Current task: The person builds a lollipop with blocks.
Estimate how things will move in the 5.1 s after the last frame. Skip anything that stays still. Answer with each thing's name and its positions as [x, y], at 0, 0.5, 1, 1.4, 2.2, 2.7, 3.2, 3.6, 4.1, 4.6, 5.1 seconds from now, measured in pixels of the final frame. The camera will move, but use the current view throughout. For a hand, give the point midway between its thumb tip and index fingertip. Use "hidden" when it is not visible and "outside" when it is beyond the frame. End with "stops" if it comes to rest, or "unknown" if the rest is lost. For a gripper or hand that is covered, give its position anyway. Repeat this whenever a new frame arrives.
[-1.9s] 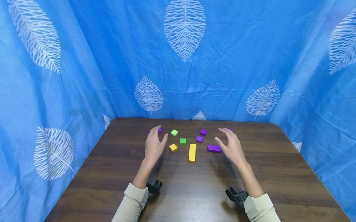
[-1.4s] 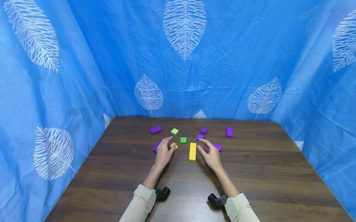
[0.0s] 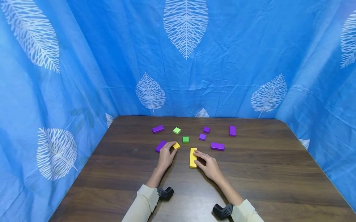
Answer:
long yellow block: [194, 158] [190, 171] stops
small yellow square block: [176, 146] [178, 146] [186, 151] [187, 152] [190, 154] stops
left hand: [177, 146] [179, 146] [187, 151] [186, 151] [190, 153] [191, 154] [190, 154] [191, 154] [191, 154] [191, 155] [188, 151]
right hand: [195, 158] [192, 172] stops

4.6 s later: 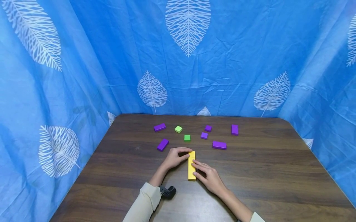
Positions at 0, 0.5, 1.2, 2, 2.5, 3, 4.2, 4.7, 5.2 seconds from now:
purple rectangular block: [163, 145] [163, 145] [163, 145] [163, 145] [166, 145] [185, 147] [189, 147] [192, 148] [192, 148]
left hand: [192, 153] [189, 149] [158, 140] [163, 147] [166, 147] [182, 147] [187, 146] stops

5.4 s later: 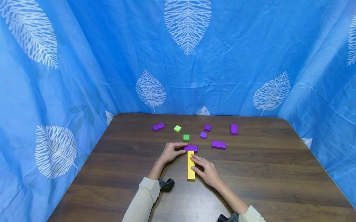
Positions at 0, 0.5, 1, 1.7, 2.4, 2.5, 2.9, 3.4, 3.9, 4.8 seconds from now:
green square block: [186, 138] [186, 138] [186, 138] [187, 138] [190, 140] [191, 141] [190, 141] [194, 142] stops
left hand: [188, 148] [188, 148] [186, 145] [186, 136] [190, 139] [190, 140] [191, 139] [194, 140] stops

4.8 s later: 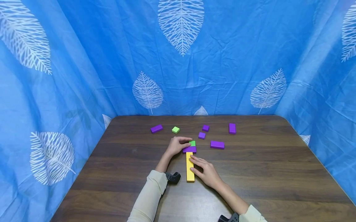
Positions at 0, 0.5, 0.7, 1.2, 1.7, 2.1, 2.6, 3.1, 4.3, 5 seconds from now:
light green square block: [175, 129] [175, 129] [175, 129] [175, 129] [176, 133] [180, 140] [181, 141] [183, 142] stops
left hand: [192, 142] [181, 130] [176, 128] [177, 129] [177, 133] [181, 140] [181, 141] [183, 141] stops

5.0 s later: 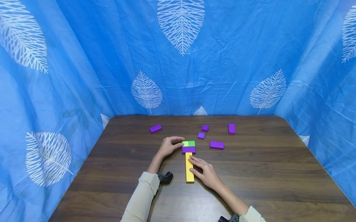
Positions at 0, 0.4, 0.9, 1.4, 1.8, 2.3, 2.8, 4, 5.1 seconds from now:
purple rectangular block: [156, 128] [156, 128] [156, 128] [156, 129] [160, 132] [169, 144] [171, 145] [174, 148] [173, 147]
left hand: [185, 142] [175, 133] [156, 125] [154, 128] [158, 132] [167, 144] [171, 147] [173, 145] [176, 148]

